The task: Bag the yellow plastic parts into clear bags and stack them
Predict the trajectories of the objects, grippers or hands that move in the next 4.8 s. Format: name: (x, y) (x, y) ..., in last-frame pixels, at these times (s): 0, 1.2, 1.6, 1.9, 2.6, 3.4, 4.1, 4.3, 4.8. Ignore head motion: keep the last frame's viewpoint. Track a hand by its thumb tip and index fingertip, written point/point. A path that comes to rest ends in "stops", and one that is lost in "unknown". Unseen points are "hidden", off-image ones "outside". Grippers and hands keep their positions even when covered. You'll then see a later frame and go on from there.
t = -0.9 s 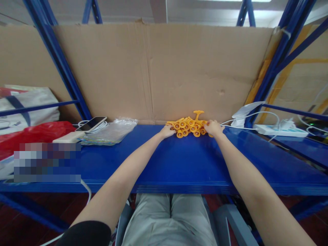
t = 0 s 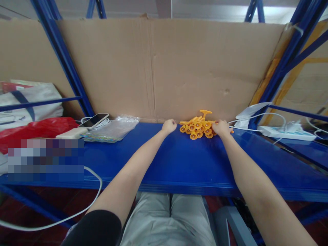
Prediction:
pile of yellow plastic parts: (198, 127) (198, 127) (198, 127) (198, 127) (209, 128) stops
clear plastic bag with green header: (114, 129) hidden (157, 125) (153, 129) (156, 131) (155, 130) (154, 131) (157, 131) (166, 134)
yellow T-shaped plastic part: hidden hidden hidden hidden hidden (199, 121) (178, 127) (175, 130) (175, 132)
right hand: (214, 124)/(214, 122) (214, 124)/(213, 124) (214, 124)/(213, 124) (215, 121)/(213, 121) (187, 130)/(187, 129) (196, 121)/(197, 119) (183, 129)/(181, 124) (181, 131)/(179, 127) (177, 135)/(175, 131)

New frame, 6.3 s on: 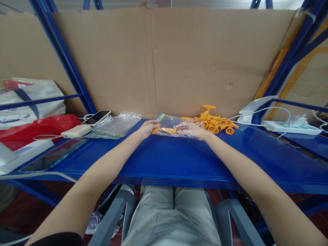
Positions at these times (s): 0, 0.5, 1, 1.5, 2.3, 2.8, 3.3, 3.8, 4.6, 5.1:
clear plastic bag with green header: (173, 127) (161, 127) (161, 126) (161, 126) (163, 128) (163, 128) (163, 128) (166, 132) (173, 136) (173, 136)
yellow T-shaped plastic part: (164, 130) (153, 129) (154, 129) (155, 129) (156, 133) (156, 133) (155, 132) (157, 135) (163, 138) (163, 138)
yellow T-shaped plastic part: hidden hidden hidden hidden (197, 118) (188, 120) (182, 126) (174, 127) (171, 129) (171, 129)
left hand: (159, 126)/(161, 121) (144, 126)/(148, 123) (149, 123)/(151, 122) (152, 125)/(155, 123) (152, 131)/(158, 126) (156, 126)/(156, 124) (155, 127)/(157, 124) (158, 129)/(159, 123) (164, 125)/(165, 120) (164, 127)/(167, 126)
right hand: (177, 133)/(174, 129) (192, 122)/(190, 120) (189, 130)/(188, 124) (188, 128)/(193, 123) (197, 120)/(197, 116) (194, 119)/(192, 115) (188, 124)/(187, 121) (179, 129)/(178, 128) (176, 133)/(177, 131) (176, 132)/(174, 131)

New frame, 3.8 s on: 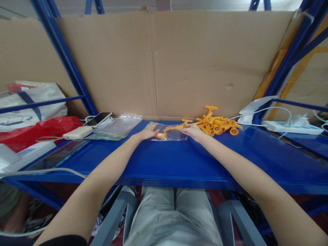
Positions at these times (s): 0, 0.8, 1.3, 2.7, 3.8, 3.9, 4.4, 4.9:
clear plastic bag with green header: (167, 133) (173, 137) (173, 137) (164, 131) stops
yellow T-shaped plastic part: (158, 136) (163, 139) (164, 139) (154, 134) stops
yellow T-shaped plastic part: (174, 128) (172, 130) (171, 130) (160, 127) stops
yellow T-shaped plastic part: (186, 123) (186, 123) (186, 123) (186, 124) (189, 129) (189, 130) (188, 132) (188, 126)
left hand: (159, 130)/(160, 124) (164, 126)/(165, 121) (165, 128)/(167, 127) (155, 128)/(157, 126) stops
right hand: (180, 130)/(178, 129) (176, 134)/(178, 132) (176, 133)/(174, 132) (189, 130)/(182, 124) (194, 131)/(186, 128) (192, 133)/(186, 130) (193, 131)/(187, 129) (192, 125)/(188, 125)

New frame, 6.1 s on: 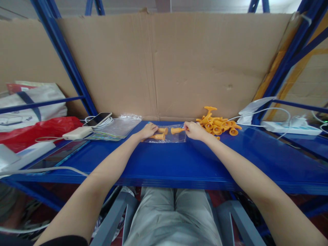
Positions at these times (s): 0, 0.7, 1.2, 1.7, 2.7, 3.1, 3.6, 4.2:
clear plastic bag with green header: (166, 134) (168, 135) (168, 134) (168, 134) stops
yellow T-shaped plastic part: (156, 137) (159, 138) (159, 137) (160, 137) stops
yellow T-shaped plastic part: (179, 131) (176, 129) (175, 129) (173, 128) (173, 128) (173, 129) (170, 128) (169, 128)
left hand: (157, 127)/(158, 131) (158, 124)/(160, 123) (154, 124)/(153, 126) (157, 125)/(157, 128) (158, 125)/(159, 128) (158, 124)/(161, 126) (159, 127)/(161, 126) (158, 125)/(161, 124)
right hand: (188, 130)/(184, 130) (181, 132)/(178, 131) (181, 126)/(179, 127) (180, 134)/(179, 130) (180, 130)/(180, 130) (182, 131)/(181, 130) (176, 126)/(178, 129) (177, 131)/(176, 130)

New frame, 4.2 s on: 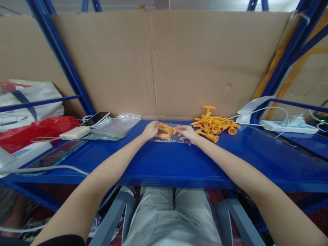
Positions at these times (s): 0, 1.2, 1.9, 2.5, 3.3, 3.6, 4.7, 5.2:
clear plastic bag with green header: (170, 133) (167, 132) (166, 131) (164, 129) (163, 128) (163, 129) (167, 131) (167, 132)
yellow T-shaped plastic part: (208, 136) (208, 136) (208, 136) (194, 138) (189, 126) (185, 127) (178, 132) (175, 133)
left hand: (157, 124)/(160, 123) (162, 128)/(163, 130) (161, 128)/(161, 130) (156, 126)/(156, 129) (156, 125)/(156, 129) (156, 126)/(157, 129) (157, 123)/(159, 124) (156, 122)/(157, 123)
right hand: (176, 131)/(175, 129) (177, 134)/(171, 135) (187, 128)/(184, 130) (193, 134)/(193, 134) (194, 128)/(194, 128) (190, 128)/(191, 129) (180, 131)/(179, 131) (179, 130)/(176, 128)

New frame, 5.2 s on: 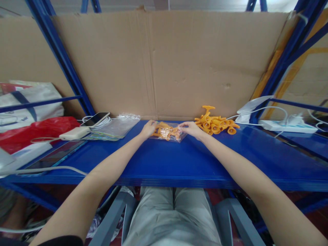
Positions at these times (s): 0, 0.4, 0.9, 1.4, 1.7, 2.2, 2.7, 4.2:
left hand: (156, 123)/(157, 123) (155, 122)/(157, 124) (150, 127)/(151, 126) (152, 127)/(153, 128) (155, 129)/(156, 128) (156, 128)/(157, 128) (159, 129)/(157, 129) (158, 122)/(158, 124)
right hand: (179, 130)/(176, 128) (180, 134)/(177, 136) (179, 132)/(180, 136) (175, 136)/(174, 136) (174, 137)/(171, 137) (175, 135)/(174, 135) (175, 136)/(176, 134) (180, 129)/(177, 127)

